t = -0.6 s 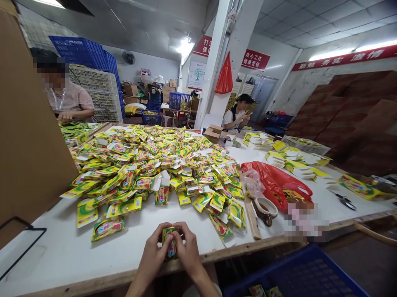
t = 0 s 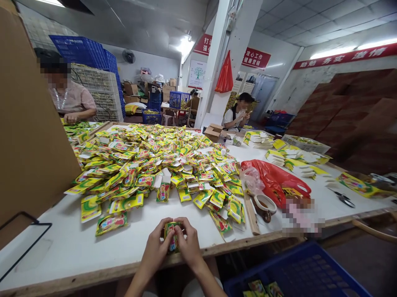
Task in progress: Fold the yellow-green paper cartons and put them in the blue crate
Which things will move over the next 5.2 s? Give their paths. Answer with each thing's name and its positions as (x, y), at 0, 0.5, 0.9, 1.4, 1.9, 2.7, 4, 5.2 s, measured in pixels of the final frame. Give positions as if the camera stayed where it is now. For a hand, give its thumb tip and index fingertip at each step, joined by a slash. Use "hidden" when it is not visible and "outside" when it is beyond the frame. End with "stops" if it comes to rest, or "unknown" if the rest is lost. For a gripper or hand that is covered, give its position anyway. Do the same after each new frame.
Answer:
yellow-green paper carton: (173, 237) (173, 236) (172, 236) (184, 230) hidden hidden hidden hidden
yellow-green paper carton: (199, 186) (199, 186) (199, 186) (199, 186) (199, 186) hidden (176, 235) hidden
yellow-green paper carton: (163, 191) (163, 191) (163, 191) (163, 191) (163, 191) (163, 191) (163, 191) (156, 201)
left hand: (173, 230)/(174, 222) (173, 229)/(173, 221) (173, 229)/(173, 220) (173, 229)/(169, 215) (173, 226)/(173, 222) (171, 228)/(171, 226) (174, 224)/(175, 222) (150, 208)/(150, 202)
right hand: (177, 228)/(173, 224) (177, 227)/(173, 223) (178, 225)/(174, 223) (194, 223)/(192, 218) (262, 246)/(262, 242) unknown

